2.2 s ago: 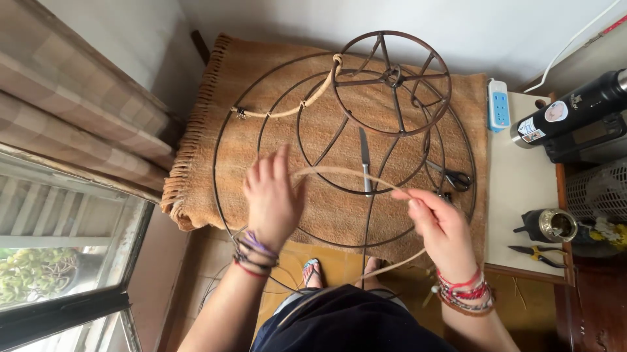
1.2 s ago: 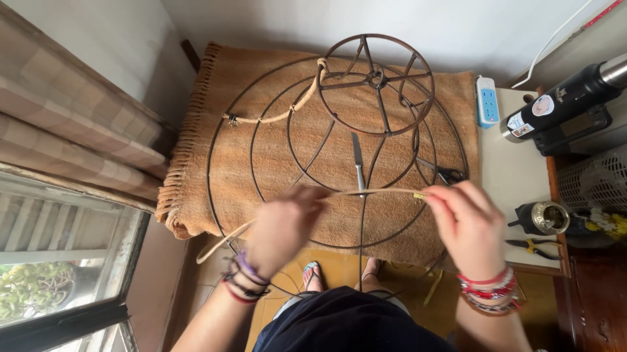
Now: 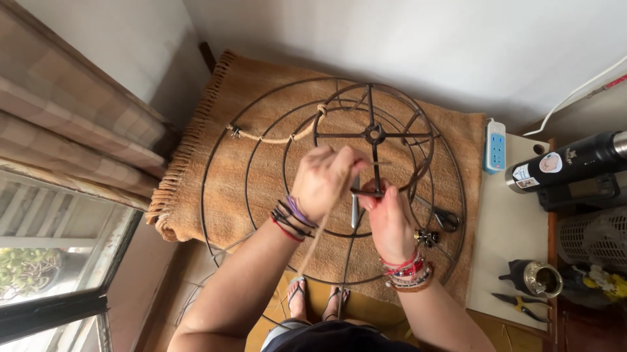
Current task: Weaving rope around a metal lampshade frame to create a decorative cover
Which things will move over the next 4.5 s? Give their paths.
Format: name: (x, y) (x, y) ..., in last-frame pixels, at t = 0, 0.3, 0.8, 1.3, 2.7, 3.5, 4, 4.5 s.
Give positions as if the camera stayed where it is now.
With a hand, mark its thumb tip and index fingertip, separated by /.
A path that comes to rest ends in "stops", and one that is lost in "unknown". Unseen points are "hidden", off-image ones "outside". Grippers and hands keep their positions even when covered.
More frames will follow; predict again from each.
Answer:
long beige rope strand: (319, 231) (310, 232) (297, 224) (298, 226) (300, 214) (283, 208) (280, 204) (246, 201)
left hand: (366, 173)/(360, 166) (362, 162)/(362, 162) (389, 156)/(390, 148) (375, 161)/(376, 158) (374, 155)/(377, 152) (335, 179)/(315, 175) (318, 162)/(312, 151) (308, 168)/(336, 173)
right hand: (403, 190)/(366, 201) (393, 199)/(360, 205) (387, 193)/(381, 165) (379, 196)/(376, 166) stops

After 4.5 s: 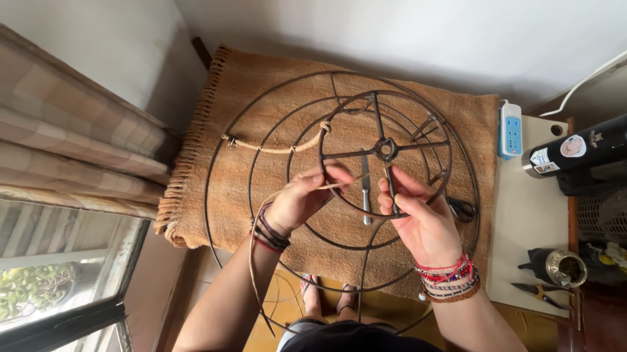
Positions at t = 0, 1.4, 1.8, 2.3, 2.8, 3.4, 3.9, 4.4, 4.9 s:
long beige rope strand: (258, 217) (333, 250) (341, 253) (348, 245) (342, 238) (332, 238) (323, 239) (326, 240) (324, 218)
left hand: (321, 178)/(351, 180) (308, 183)/(320, 178) (368, 169)/(373, 171) (422, 160)/(408, 169) (369, 165)/(376, 151) (413, 136)/(412, 141) (414, 144)/(409, 151) (414, 144)/(404, 146) (414, 152)/(409, 153)
right hand: (399, 202)/(393, 167) (397, 202)/(391, 166) (397, 204)/(390, 170) (397, 205)/(387, 173) (394, 202)/(383, 170) (391, 202)/(387, 182) (392, 198)/(394, 188) stops

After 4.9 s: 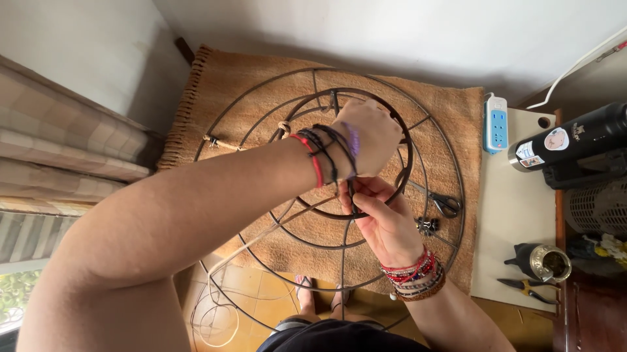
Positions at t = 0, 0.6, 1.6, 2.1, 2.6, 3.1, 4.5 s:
long beige rope strand: (289, 219) (281, 226) (344, 168) (303, 218) (349, 168) (248, 268) (280, 215)
left hand: (382, 150)/(377, 151) (369, 148)/(368, 144) (335, 166)/(328, 169) (319, 180)/(332, 168) (330, 167)/(326, 179) (329, 155)/(332, 156) (334, 168)/(336, 171)
right hand: (353, 198)/(351, 188) (355, 199)/(348, 178) stops

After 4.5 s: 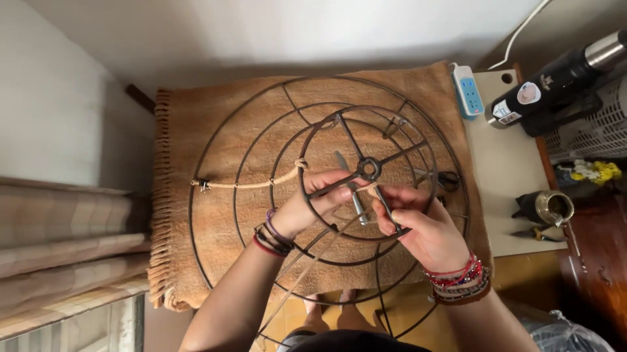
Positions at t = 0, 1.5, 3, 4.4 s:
long beige rope strand: (321, 252) (344, 252) (341, 258) (306, 273)
left hand: (361, 189)/(363, 192) (277, 180)/(274, 186) (387, 177)/(380, 188) (374, 225)/(361, 221)
right hand: (394, 216)/(374, 192) (395, 218)/(373, 192) (400, 213)/(375, 194) (411, 192)/(384, 191)

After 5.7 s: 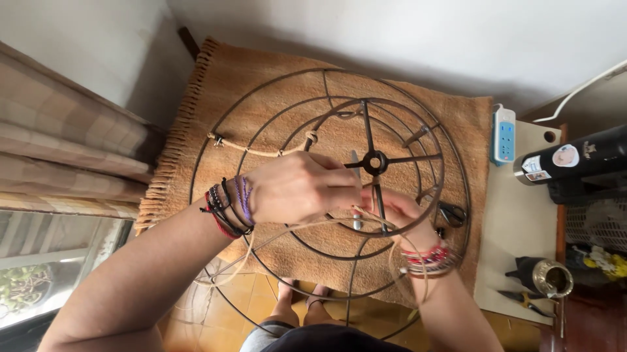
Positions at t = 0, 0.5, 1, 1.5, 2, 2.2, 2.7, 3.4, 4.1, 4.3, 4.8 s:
long beige rope strand: (328, 221) (330, 223) (332, 221) (335, 223) (336, 221) (337, 224) (393, 209) (364, 224) (315, 231) (334, 230) (361, 229)
left hand: (356, 206)/(352, 205) (369, 177)/(395, 188) (374, 213)/(378, 180) (383, 189)/(376, 181) (387, 188)/(381, 180) (371, 181)/(379, 184) (392, 169)/(382, 180) (414, 169)/(394, 185) (402, 209)/(383, 212) (377, 213)/(367, 212) (362, 246)/(344, 217)
right hand: (373, 206)/(358, 192) (372, 191)/(364, 181) (377, 192)/(369, 190) (376, 190)/(371, 194) (377, 185)/(373, 195) (411, 185)/(404, 199) (392, 189)/(384, 190) (431, 203)/(421, 221) (365, 215)/(371, 228) (340, 198)/(340, 196) (402, 215)/(372, 227)

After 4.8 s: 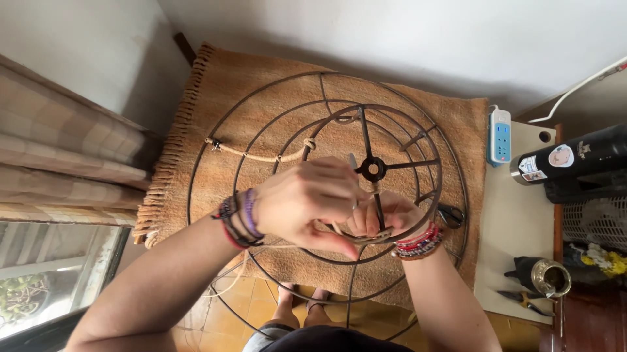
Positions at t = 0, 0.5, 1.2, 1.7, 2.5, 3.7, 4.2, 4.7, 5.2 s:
long beige rope strand: (358, 241) (365, 230) (370, 227) (362, 231) (346, 231) (348, 234) (383, 229) (351, 231) (378, 225)
left hand: (359, 260)/(340, 230) (359, 226)/(344, 220) (368, 202)/(364, 210) (389, 191)/(404, 182) (338, 226)/(336, 224) (370, 209)/(364, 209) (380, 217)/(397, 224) (404, 217)/(391, 201) (382, 247)/(355, 230)
right hand: (399, 225)/(369, 237) (368, 198)/(360, 197) (399, 196)/(390, 201) (412, 198)/(402, 192) (404, 191)/(400, 151) (377, 212)/(372, 206) (400, 181)/(396, 189) (413, 204)/(407, 196) (404, 227)/(390, 220)

